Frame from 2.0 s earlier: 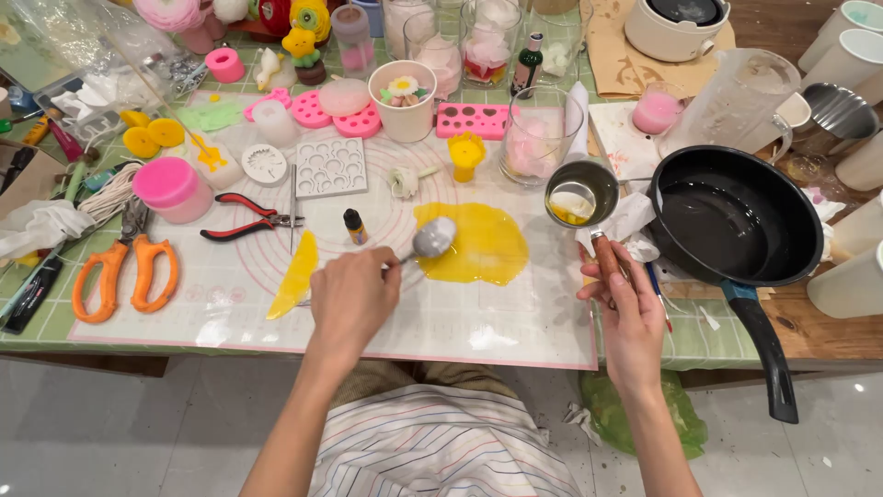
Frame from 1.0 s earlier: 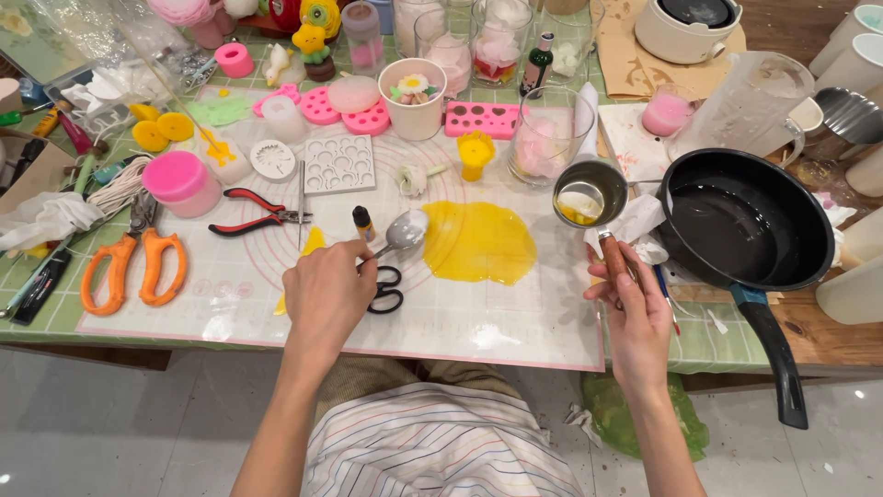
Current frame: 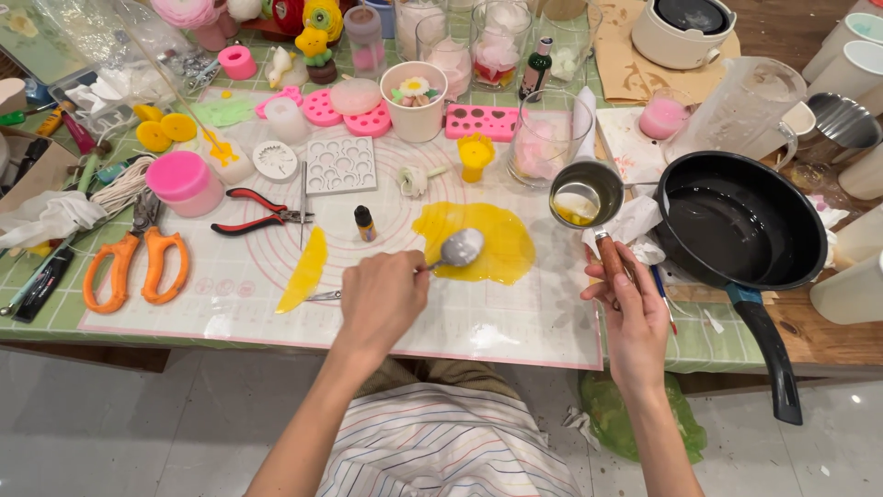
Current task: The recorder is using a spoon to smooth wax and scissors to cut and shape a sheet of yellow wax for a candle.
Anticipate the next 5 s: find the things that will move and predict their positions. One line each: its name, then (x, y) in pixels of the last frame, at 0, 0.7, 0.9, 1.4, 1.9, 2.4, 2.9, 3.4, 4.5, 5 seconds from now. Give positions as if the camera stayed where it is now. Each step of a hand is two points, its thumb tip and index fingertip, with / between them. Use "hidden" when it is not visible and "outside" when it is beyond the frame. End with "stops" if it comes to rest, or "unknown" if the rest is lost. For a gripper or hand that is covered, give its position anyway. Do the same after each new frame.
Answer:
metal spoon: (441, 261) (405, 244) (395, 244) (396, 247) (426, 266) (444, 274) (433, 231) (416, 233) (601, 182) (629, 187)
small metal pot with wooden handle: (588, 202) (588, 203) (591, 203) (591, 204) (590, 205) (588, 205) (586, 207) (587, 209) (762, 190) (763, 212)
left hand: (423, 271)/(419, 271) (382, 253)/(380, 256) (372, 258)/(367, 258) (371, 258)/(368, 258) (407, 275)/(404, 278) (421, 283)/(421, 283) (411, 247)/(409, 246) (382, 265)/(392, 253) (577, 196)/(576, 203) (600, 200)/(594, 204)
right hand: (620, 275)/(611, 244) (621, 277)/(612, 246) (622, 277)/(613, 245) (622, 279)/(613, 247) (623, 280)/(613, 248) (622, 281)/(613, 248) (618, 284)/(613, 250) (618, 284)/(611, 251) (803, 303)/(784, 256) (778, 323)/(760, 276)

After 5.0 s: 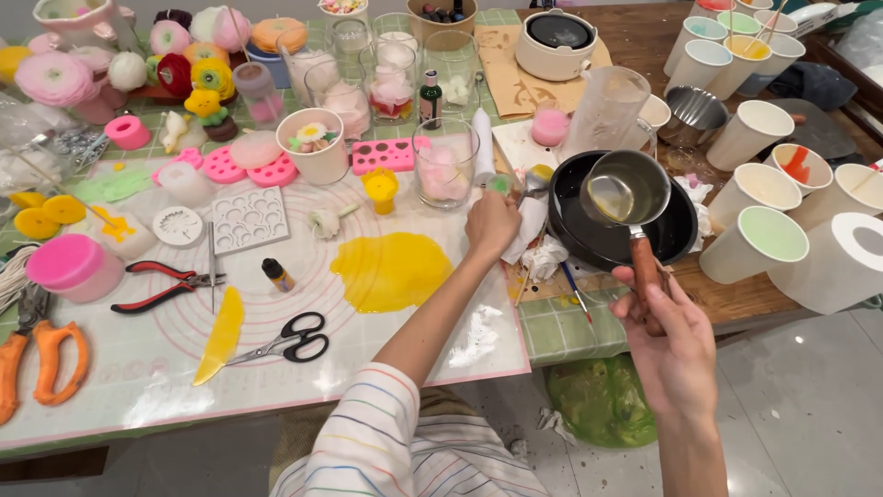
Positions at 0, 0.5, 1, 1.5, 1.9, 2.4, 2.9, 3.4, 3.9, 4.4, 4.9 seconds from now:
metal spoon: (526, 191) (524, 199) (505, 217) stops
small metal pot with wooden handle: (628, 196) (581, 225) (549, 254) (537, 263) (527, 263) stops
white tissue: (530, 225) (530, 225) (560, 216) (534, 246) (516, 267) hidden hidden hidden hidden hidden (516, 276)
left hand: (512, 205)/(508, 210) (507, 245)/(513, 231) (524, 232)/(530, 219) (517, 262)/(520, 261) (496, 267)/(507, 258) (506, 265)/(512, 261) (493, 265)/(502, 264) (503, 265)/(505, 265) (493, 263)/(497, 265) (497, 269)/(501, 267) (491, 266)/(504, 258)
right hand: (656, 291)/(640, 252) (608, 320)/(594, 274) (565, 320)/(562, 290) (546, 331)/(542, 304) (540, 329)/(536, 302) (535, 330)/(530, 303) (536, 332)/(531, 305) (530, 335)/(528, 305) (533, 330)/(529, 303) (528, 334)/(525, 307) (537, 328)/(532, 302)

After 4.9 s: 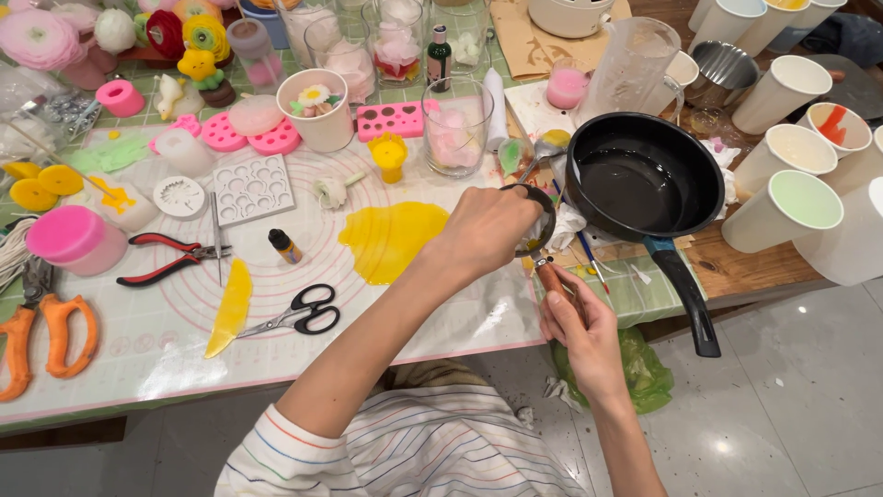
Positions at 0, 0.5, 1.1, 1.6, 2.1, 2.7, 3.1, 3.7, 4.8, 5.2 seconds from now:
small metal pot with wooden handle: (534, 228) (608, 213) (628, 212) (620, 209) (591, 213) (580, 215) (569, 216) (553, 226) (547, 230) (550, 223)
white tissue: (530, 240) (601, 213) (622, 213) (617, 212) (596, 216) (587, 218) (565, 226) (557, 229) (552, 221) (522, 182)
crumpled stained tissue: (567, 225) (567, 225) (560, 213) (541, 183) hidden hidden hidden hidden hidden hidden
left hand: (504, 230)/(517, 222) (524, 199)/(538, 192) (556, 227)/(550, 209) (534, 181)/(536, 183) (563, 219)/(567, 212) (552, 219)/(568, 211) (546, 229)/(567, 211) (548, 240)/(561, 214) (544, 247)/(558, 225) (508, 205)/(525, 165)
right hand: (552, 293)/(546, 267) (626, 295)/(623, 264) (641, 292)/(637, 259) (631, 285)/(628, 257) (596, 292)/(598, 262) (585, 289)/(587, 260) (579, 291)/(576, 262) (567, 296)/(564, 267) (567, 294)/(564, 268) (580, 292)/(574, 267)

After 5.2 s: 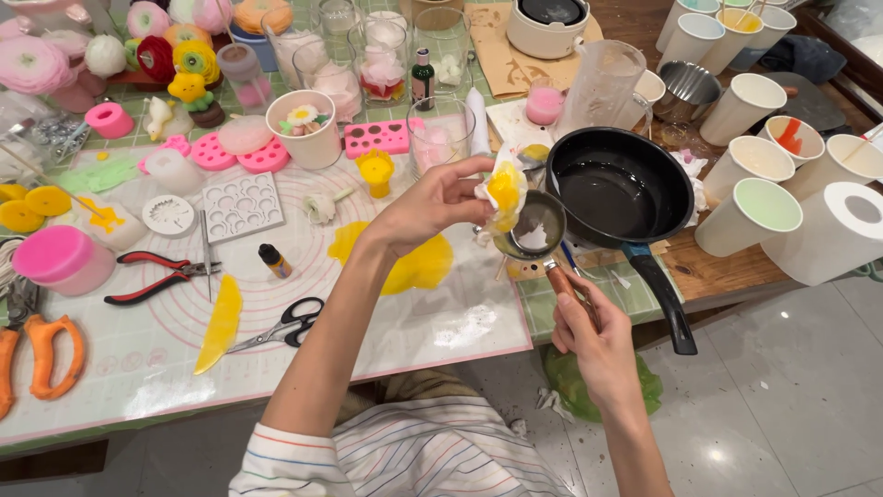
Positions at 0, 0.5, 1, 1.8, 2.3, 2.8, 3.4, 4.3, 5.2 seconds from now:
small metal pot with wooden handle: (533, 231) (535, 231) (526, 234) (546, 224) (613, 198) (856, 214) outside outside outside
white tissue: (504, 192) (509, 204) (516, 216) (540, 197) (510, 212) (742, 120) (707, 161) hidden (714, 182)
crumpled stained tissue: hidden hidden hidden (520, 183) (492, 197) hidden hidden hidden hidden
left hand: (491, 214)/(506, 176) (482, 211)/(508, 201) (518, 211)/(509, 207) (522, 204)/(526, 172) (501, 211)/(502, 188) (711, 127)/(714, 104) (690, 161)/(685, 150) (681, 170)/(684, 151) outside
right hand: (562, 296)/(557, 273) (563, 294)/(559, 272) (557, 297)/(553, 273) (571, 287)/(565, 264) (637, 280)/(624, 251) (853, 312)/(836, 275) outside outside outside

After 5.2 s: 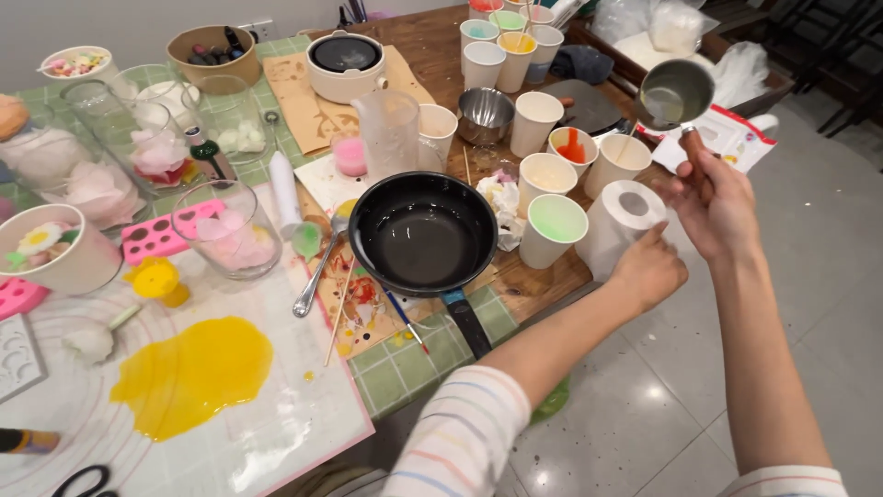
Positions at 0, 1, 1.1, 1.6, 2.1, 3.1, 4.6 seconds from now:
small metal pot with wooden handle: (676, 101) (667, 137) (667, 137) (679, 136) (410, 205) (300, 305) (331, 306)
white paper sheet: hidden (634, 333) (642, 353) (640, 369) (281, 307) (280, 320) (298, 303)
left hand: (663, 275)/(662, 271) (645, 307)/(654, 290) (652, 330)/(655, 312) (690, 295)/(665, 295) (237, 286)/(230, 281) (281, 310)/(266, 307) (313, 317)/(302, 304)
right hand: (705, 154)/(684, 141) (654, 176)/(660, 170) (652, 178)/(661, 171) (677, 174)/(676, 171) (464, 280)/(458, 289) (299, 402)/(315, 360) (321, 394)/(339, 356)

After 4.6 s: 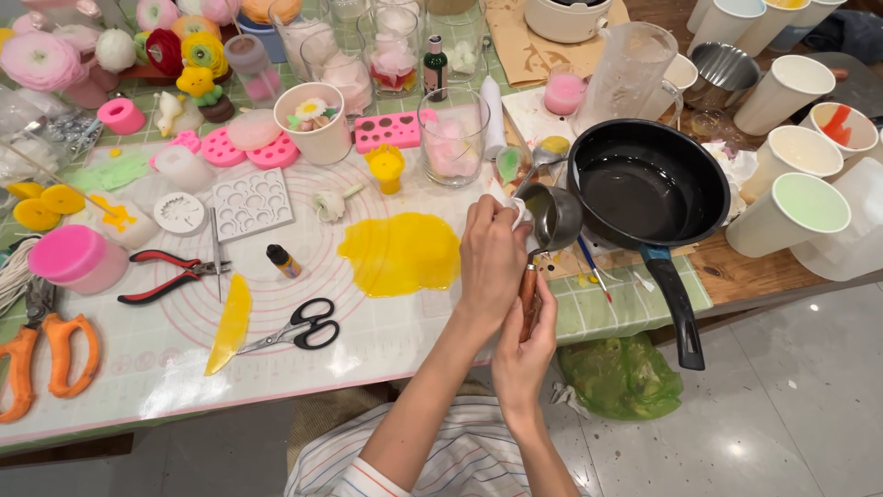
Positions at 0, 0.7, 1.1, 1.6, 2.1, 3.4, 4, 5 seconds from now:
small metal pot with wooden handle: (545, 222) (550, 219) (554, 218) (556, 221) (553, 221) (543, 220) (550, 219) (562, 216)
white paper sheet: (513, 211) (526, 207) (534, 223) (527, 235) (513, 189) (501, 196) (532, 214) (507, 211)
left hand: (523, 228)/(518, 212) (529, 223)/(526, 199) (538, 231)/(541, 215) (536, 218)/(531, 205) (524, 232)/(530, 224) (527, 234)/(530, 230) (532, 214)/(543, 201) (495, 211)/(496, 174)
right hand: (516, 300)/(536, 272) (519, 299)/(535, 274) (525, 298)/(539, 274) (532, 296)/(543, 274) (535, 298)/(540, 273) (539, 297)/(540, 272) (545, 292)/(542, 269) (559, 290)/(554, 267)

